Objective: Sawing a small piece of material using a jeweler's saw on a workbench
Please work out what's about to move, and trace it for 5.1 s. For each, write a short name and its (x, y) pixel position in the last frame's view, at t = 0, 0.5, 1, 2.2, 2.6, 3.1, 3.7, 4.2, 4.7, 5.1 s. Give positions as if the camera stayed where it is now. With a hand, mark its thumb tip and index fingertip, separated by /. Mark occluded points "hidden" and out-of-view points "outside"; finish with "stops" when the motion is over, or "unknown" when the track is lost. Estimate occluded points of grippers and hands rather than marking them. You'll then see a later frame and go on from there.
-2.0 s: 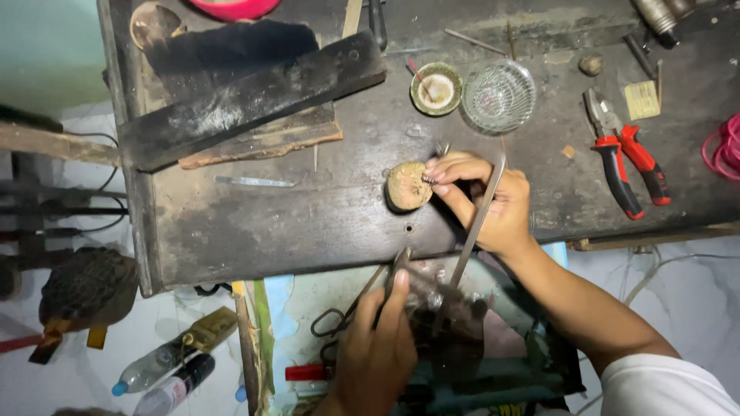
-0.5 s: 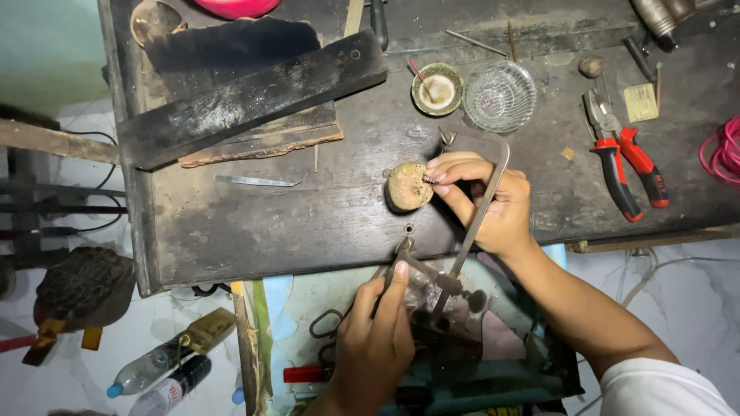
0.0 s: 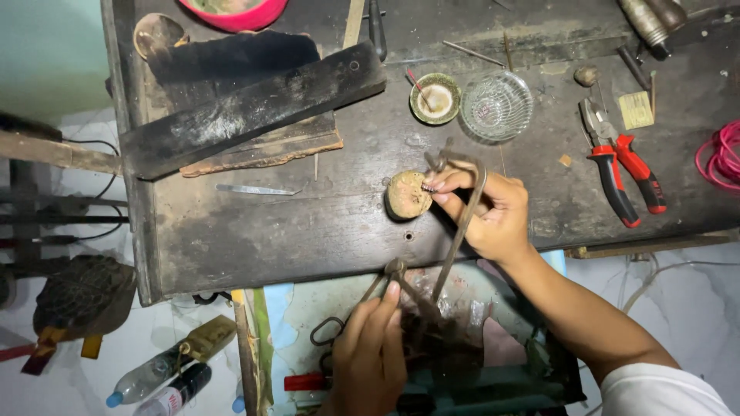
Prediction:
jeweler's saw: (458, 238) (374, 239) (360, 221) (357, 220) (356, 222) (355, 225) (355, 227) (357, 230) (445, 238) (459, 235)
left hand: (393, 315)/(394, 288) (383, 315)/(384, 288) (384, 299)/(392, 270) (377, 304)/(387, 277) (377, 306)/(387, 278) (378, 308)/(387, 279) (381, 308)/(386, 278) (379, 311)/(383, 278) (385, 306)/(387, 279) (395, 295)/(397, 269)

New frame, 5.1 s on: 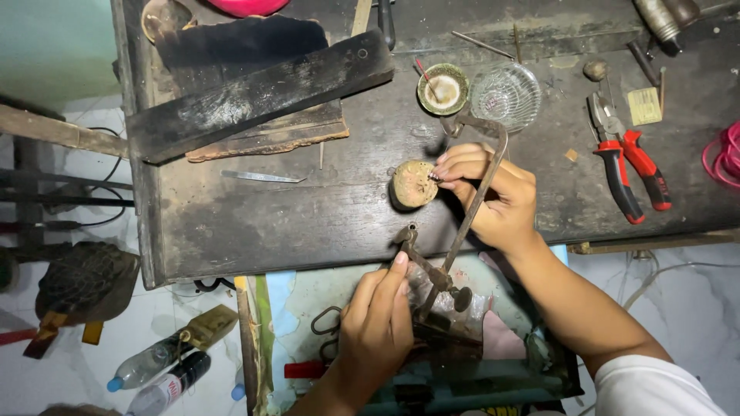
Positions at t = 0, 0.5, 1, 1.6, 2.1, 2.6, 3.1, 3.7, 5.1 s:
jeweler's saw: (465, 225) (464, 228) (462, 227) (465, 226) (476, 218) (477, 216) (471, 213) (468, 220) (475, 230)
left hand: (399, 283)/(402, 257) (398, 283)/(402, 255) (399, 282)/(403, 255) (403, 284)/(400, 282) (411, 279)/(407, 258) (410, 273)/(411, 246) (415, 277)/(412, 277) (412, 285)/(409, 280) (398, 298)/(402, 283)

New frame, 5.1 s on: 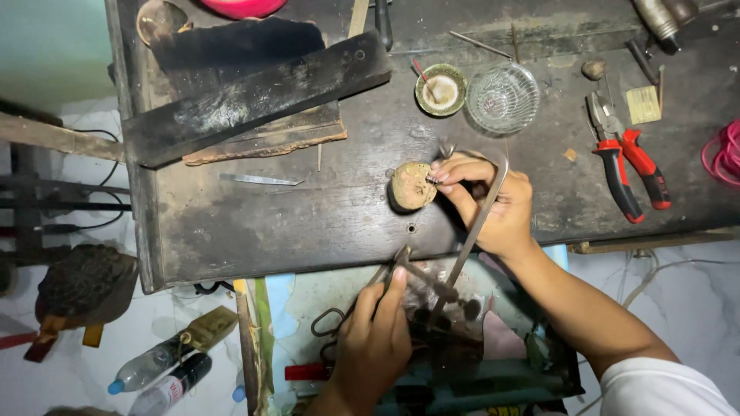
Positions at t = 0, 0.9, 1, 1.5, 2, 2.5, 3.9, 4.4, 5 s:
jeweler's saw: (473, 233) (472, 228) (467, 234) (435, 234) (373, 228) (365, 213) (360, 218) (358, 220) (448, 241)
left hand: (397, 302)/(400, 287) (406, 284)/(403, 264) (401, 297)/(404, 268) (395, 300)/(396, 271) (388, 303)/(389, 278) (389, 291)/(395, 265) (382, 296)/(389, 271) (380, 299)/(384, 271) (382, 308)/(381, 281)

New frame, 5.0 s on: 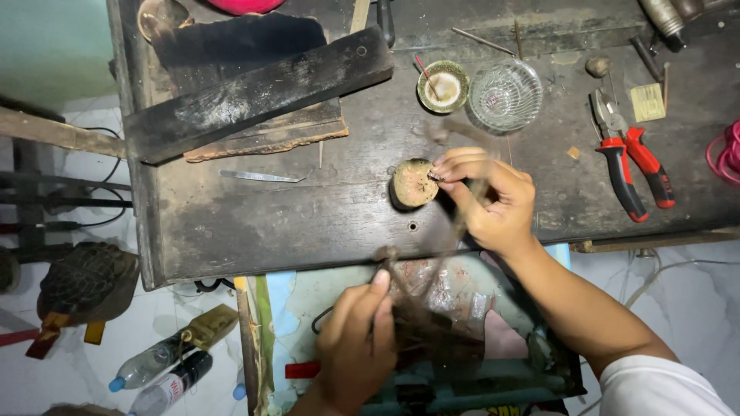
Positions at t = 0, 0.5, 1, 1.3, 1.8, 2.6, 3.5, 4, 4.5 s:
jeweler's saw: (451, 237) (483, 224) (484, 222) (483, 223) (480, 224) (479, 234) stops
left hand: (384, 304)/(384, 277) (401, 277)/(406, 257) (398, 281)/(407, 254) (401, 282)/(406, 257) (393, 283)/(407, 258) (394, 288)/(402, 265) (400, 288)/(404, 263) stops

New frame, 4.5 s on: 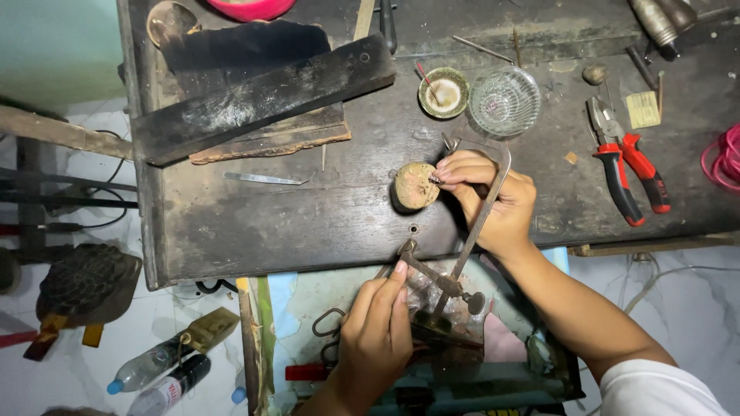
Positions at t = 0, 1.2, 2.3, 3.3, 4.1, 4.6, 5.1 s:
jeweler's saw: (473, 235) (479, 216) (477, 214) (481, 231) (479, 230) (469, 241) (447, 238)
left hand: (399, 292)/(404, 265) (414, 278)/(413, 247) (413, 276)/(412, 246) (416, 285)/(414, 272) (413, 287)/(411, 267) (406, 310)/(406, 299) (401, 301)/(402, 272)

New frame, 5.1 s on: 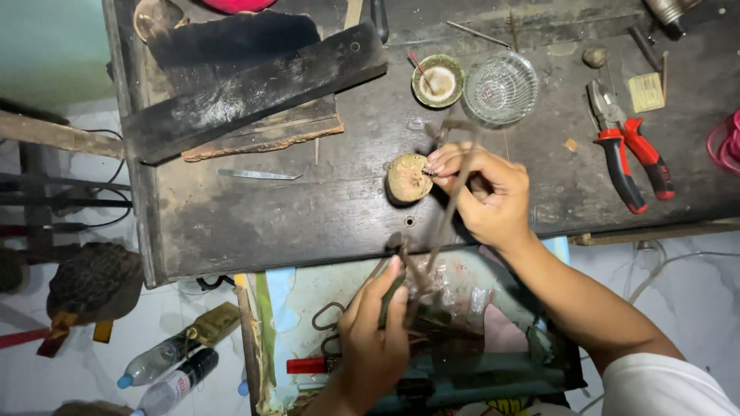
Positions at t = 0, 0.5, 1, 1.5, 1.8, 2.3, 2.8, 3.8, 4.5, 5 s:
jeweler's saw: (442, 229) (404, 218) (368, 219) (360, 207) (360, 208) (357, 214) (357, 216) (464, 221) stops
left hand: (397, 293)/(397, 264) (395, 294)/(405, 289) (388, 299)/(389, 270) (387, 287)/(394, 260) (386, 290)/(393, 261) (382, 296)/(388, 267) (382, 298)/(385, 267) (394, 280)/(396, 253) stops
right hand: (435, 172)/(444, 176) (436, 172)/(440, 176) (434, 171)/(440, 177) (434, 171)/(440, 177) (434, 173)/(441, 177) (435, 171)/(440, 175) (435, 170)/(440, 174) (444, 169)/(473, 165) (438, 169)/(438, 172) (437, 171)/(439, 173)

